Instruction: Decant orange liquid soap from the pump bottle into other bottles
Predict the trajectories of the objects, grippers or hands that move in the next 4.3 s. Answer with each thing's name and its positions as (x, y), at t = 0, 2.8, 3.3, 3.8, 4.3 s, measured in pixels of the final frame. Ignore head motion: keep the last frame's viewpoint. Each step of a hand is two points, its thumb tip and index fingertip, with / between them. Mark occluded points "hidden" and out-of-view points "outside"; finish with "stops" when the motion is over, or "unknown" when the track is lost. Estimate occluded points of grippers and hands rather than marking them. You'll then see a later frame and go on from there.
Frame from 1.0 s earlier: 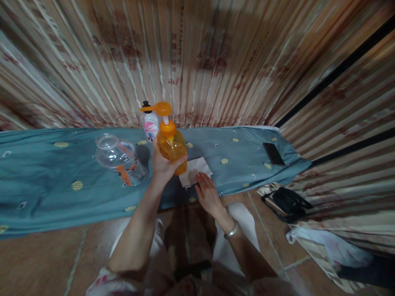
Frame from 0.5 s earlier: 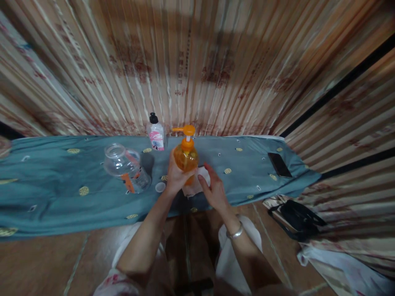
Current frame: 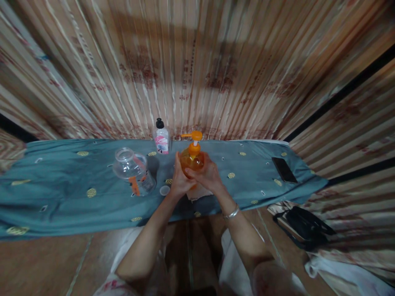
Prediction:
orange soap pump bottle: (193, 160) (223, 130) (222, 132) stops
left hand: (200, 177)/(180, 151) (217, 145)/(216, 131) (209, 154)/(204, 141) (184, 187)/(183, 175) (175, 189)/(180, 185)
right hand: (185, 170)/(195, 153) (223, 138)/(221, 127) (222, 140)/(222, 128) (214, 168)/(216, 160) (184, 191)/(187, 185)

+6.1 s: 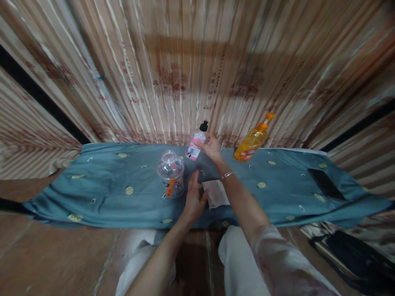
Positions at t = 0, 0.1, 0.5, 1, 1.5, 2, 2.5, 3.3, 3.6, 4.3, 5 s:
small clear bottle with pink label: (196, 145) (204, 150) (212, 179) (220, 191) (220, 192) (219, 192) (218, 191) stops
black bottle cap: (204, 126) (213, 130) (219, 158) (233, 169) (230, 170) (230, 171) (229, 170) stops
left hand: (206, 189)/(200, 171) (210, 188)/(198, 168) (222, 197)/(198, 169) (223, 209)/(208, 180) (224, 213)/(210, 181) (222, 212)/(211, 180) (221, 210)/(208, 179) stops
right hand: (194, 142)/(200, 135) (201, 146)/(208, 139) (210, 181)/(218, 171) (225, 174)/(226, 168) (224, 175)/(224, 172) (225, 175)/(226, 167) (226, 175)/(229, 172) stops

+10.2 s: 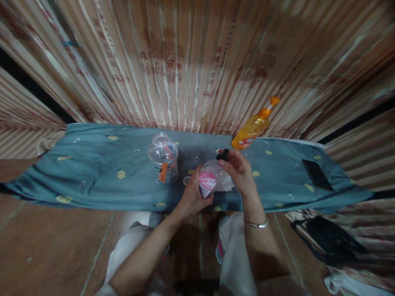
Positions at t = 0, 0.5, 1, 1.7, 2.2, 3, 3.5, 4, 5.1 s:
small clear bottle with pink label: (211, 177) (212, 178) (226, 198) (224, 193) (231, 200) (43, 221) (177, 167) (205, 164) (215, 170)
black bottle cap: (223, 155) (232, 151) (208, 163) (190, 171) stops
large clear bottle with orange label: (164, 159) (164, 159) (164, 159) (164, 159) (164, 159) (167, 155) (259, 204) (274, 222) (253, 176)
left hand: (211, 195)/(202, 167) (210, 197)/(202, 167) (216, 215)/(213, 181) (214, 213)/(209, 179) (214, 217)/(208, 180) (122, 229)/(32, 205) (196, 185)/(166, 155) (214, 181)/(195, 156) (214, 187)/(207, 166)
right hand: (218, 162)/(222, 156) (230, 155)/(229, 151) (208, 161)/(206, 159) (184, 165)/(185, 160) (178, 165)/(179, 156) (156, 171)/(173, 160) (233, 220)/(243, 204) (254, 236)/(260, 231) (257, 196)/(262, 173)

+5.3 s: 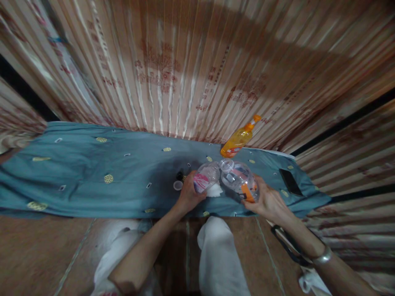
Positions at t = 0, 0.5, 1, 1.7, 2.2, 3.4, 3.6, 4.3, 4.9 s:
small clear bottle with pink label: (206, 176) (208, 176) (211, 178) (212, 180) (212, 180) (210, 176) (209, 177) (213, 182) (213, 182)
large clear bottle with orange label: (239, 181) (246, 180) (254, 182) (259, 182) (260, 180) (263, 188) (271, 195) (244, 208) (186, 205)
left hand: (204, 193)/(198, 172) (205, 192)/(199, 171) (205, 193)/(201, 172) (204, 193)/(202, 173) (205, 194)/(202, 174) (210, 194)/(201, 172) (212, 196)/(197, 169) (192, 214)/(200, 204) (157, 221)/(167, 206)
right hand: (244, 197)/(248, 176) (253, 197)/(255, 173) (267, 202)/(261, 176) (275, 201)/(266, 175) (279, 199)/(270, 177) (260, 208)/(267, 191) (257, 213)/(268, 203) (225, 240)/(227, 219) (177, 259)/(189, 207)

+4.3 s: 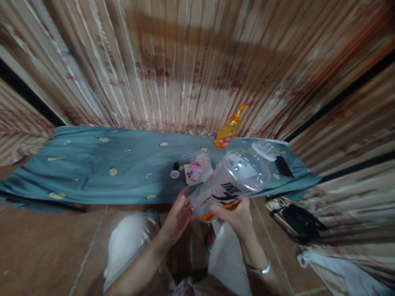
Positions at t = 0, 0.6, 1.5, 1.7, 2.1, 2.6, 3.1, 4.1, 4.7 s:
small clear bottle with pink label: (199, 167) (199, 167) (203, 162) (198, 162) (197, 160) (195, 159) stops
large clear bottle with orange label: (228, 185) (180, 187) (161, 153) (158, 155) (154, 158) (150, 159) (147, 155) (145, 153) (143, 152)
left hand: (184, 192)/(193, 186) (154, 199)/(164, 189) (136, 158)/(145, 157) (135, 160)/(141, 159) (133, 161)/(139, 156) (131, 162)/(135, 157) (131, 158)/(132, 152) unknown
right hand: (207, 205)/(212, 193) (170, 223)/(180, 187) (197, 172)/(203, 164) (195, 175)/(200, 163) (194, 170)/(200, 160) (192, 169)/(198, 158) stops

